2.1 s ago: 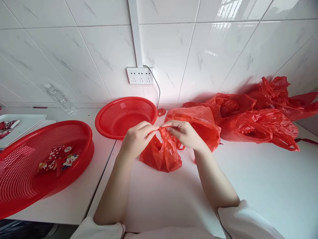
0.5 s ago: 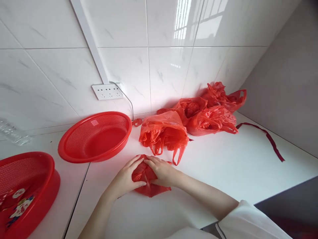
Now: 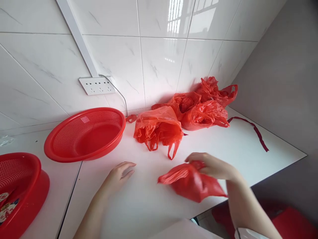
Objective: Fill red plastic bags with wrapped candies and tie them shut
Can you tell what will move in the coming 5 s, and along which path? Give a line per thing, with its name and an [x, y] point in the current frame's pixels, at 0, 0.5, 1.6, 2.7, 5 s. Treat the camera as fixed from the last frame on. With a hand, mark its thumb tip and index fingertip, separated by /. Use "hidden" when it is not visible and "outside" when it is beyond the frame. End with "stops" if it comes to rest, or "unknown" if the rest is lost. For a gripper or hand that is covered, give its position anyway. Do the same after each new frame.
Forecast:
red plastic bag: [193, 182] [246, 134] stops
red plastic bag: hidden hidden [171, 130] [141, 192] [132, 174]
left hand: [134, 170]/[137, 166] [134, 171]/[138, 167] [160, 133]/[157, 127] [133, 189]/[137, 190] [118, 181]/[122, 168]
right hand: [203, 169]/[187, 165] [215, 135]/[214, 132] [177, 117]/[176, 118] [139, 177]/[133, 170] [144, 165]/[144, 162]

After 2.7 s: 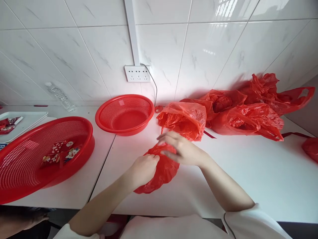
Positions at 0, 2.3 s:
red plastic bag: [160, 169] [153, 154]
left hand: [154, 165]/[157, 167] [141, 155]/[145, 146]
right hand: [163, 155]/[159, 148] [165, 150]/[165, 147]

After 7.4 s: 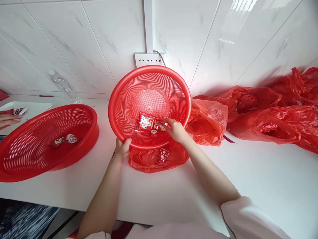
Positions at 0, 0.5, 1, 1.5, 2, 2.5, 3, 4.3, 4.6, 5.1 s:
red candy packet with white and blue cartoon: [146, 122] [146, 129] [164, 117] [153, 158] [153, 158] [153, 158] [153, 158] [153, 158] hidden hidden
red candy packet with round white logo: [154, 131] [154, 131] [154, 131] [154, 131] [157, 132] [161, 130] [171, 160] stops
red and gold candy packet: [160, 125] [160, 125] [160, 125] [160, 125] [160, 125] [160, 125] [159, 126] [162, 141] [153, 162] [153, 162]
right hand: [165, 127]/[162, 126] [151, 132]/[151, 129] [167, 121]/[165, 117] [155, 140]/[152, 140] [158, 131]/[154, 130] [165, 124]/[162, 122] [165, 133]/[163, 135] [173, 136]/[166, 140] [168, 141]/[160, 147] [160, 133]/[156, 130]

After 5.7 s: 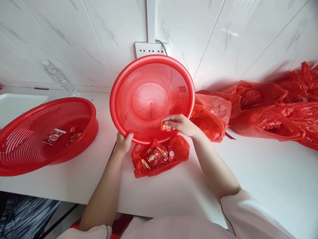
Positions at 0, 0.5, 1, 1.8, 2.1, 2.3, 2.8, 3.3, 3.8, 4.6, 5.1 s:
red plastic bag: [160, 157] [160, 157] [158, 157] [163, 151] [166, 148] [169, 143] [185, 138] [182, 144] [178, 146] [166, 146] [180, 141]
red perforated plastic basket: [152, 100] [138, 105] stops
small red wrapped candy: [166, 127] [172, 149] hidden hidden hidden hidden hidden hidden hidden hidden hidden
left hand: [133, 134]/[131, 136] [125, 128]/[125, 124] [126, 131]/[118, 135] [133, 135]/[135, 136] [130, 133]/[132, 133] [116, 130]/[120, 129] [121, 102]/[130, 92] [187, 139]/[186, 122] [184, 134]/[187, 131] [176, 122]/[178, 124] [171, 124]/[178, 126]
right hand: [165, 124]/[161, 123] [176, 132]/[169, 132] [177, 154]/[174, 151] [191, 134]/[188, 139] [203, 122]/[199, 126] [220, 110]/[215, 114] [230, 98]/[224, 86] [192, 128]/[182, 126] [183, 145]/[179, 150] [188, 144]/[185, 149] [184, 120]/[174, 106]

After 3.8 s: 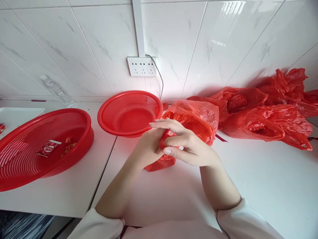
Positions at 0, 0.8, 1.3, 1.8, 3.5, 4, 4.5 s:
red plastic bag: [160, 154] [151, 155] [165, 150] [170, 151] [194, 184] outside outside
left hand: [172, 141]/[175, 138] [163, 131]/[166, 131] [159, 132]/[165, 134] [162, 135]/[160, 137] [138, 132]/[132, 127] [144, 135]/[139, 128] [146, 139]/[146, 135]
right hand: [166, 152]/[164, 157] [175, 151]/[172, 155] [171, 129]/[161, 116] [185, 130]/[185, 127] [196, 164]/[196, 164] [266, 162]/[258, 160] [182, 124]/[180, 124]

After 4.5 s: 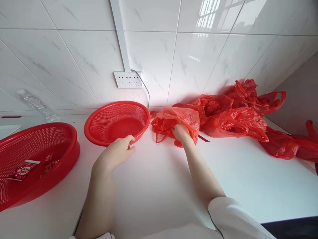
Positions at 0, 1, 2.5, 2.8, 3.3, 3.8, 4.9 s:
red plastic bag: hidden [155, 142] [148, 163] [145, 162] [141, 166] [141, 166] [167, 168]
red perforated plastic basket: [35, 163] [35, 163] [35, 163] [35, 163] [5, 232] outside [111, 145]
red perforated plastic basket: [117, 123] [119, 125] [119, 125] [119, 125] [120, 126] [115, 127] [35, 144]
left hand: [135, 147]/[135, 144] [149, 139]/[147, 142] [136, 173]/[142, 163] [134, 175]/[138, 156] [114, 165]/[113, 156] [96, 229]/[97, 234] [120, 170]/[131, 157]
right hand: [169, 130]/[167, 131] [162, 141]/[160, 119] [169, 165]/[165, 161] [169, 163]/[164, 157] [145, 137]/[142, 125] [135, 136]/[135, 130] [166, 149]/[158, 141]

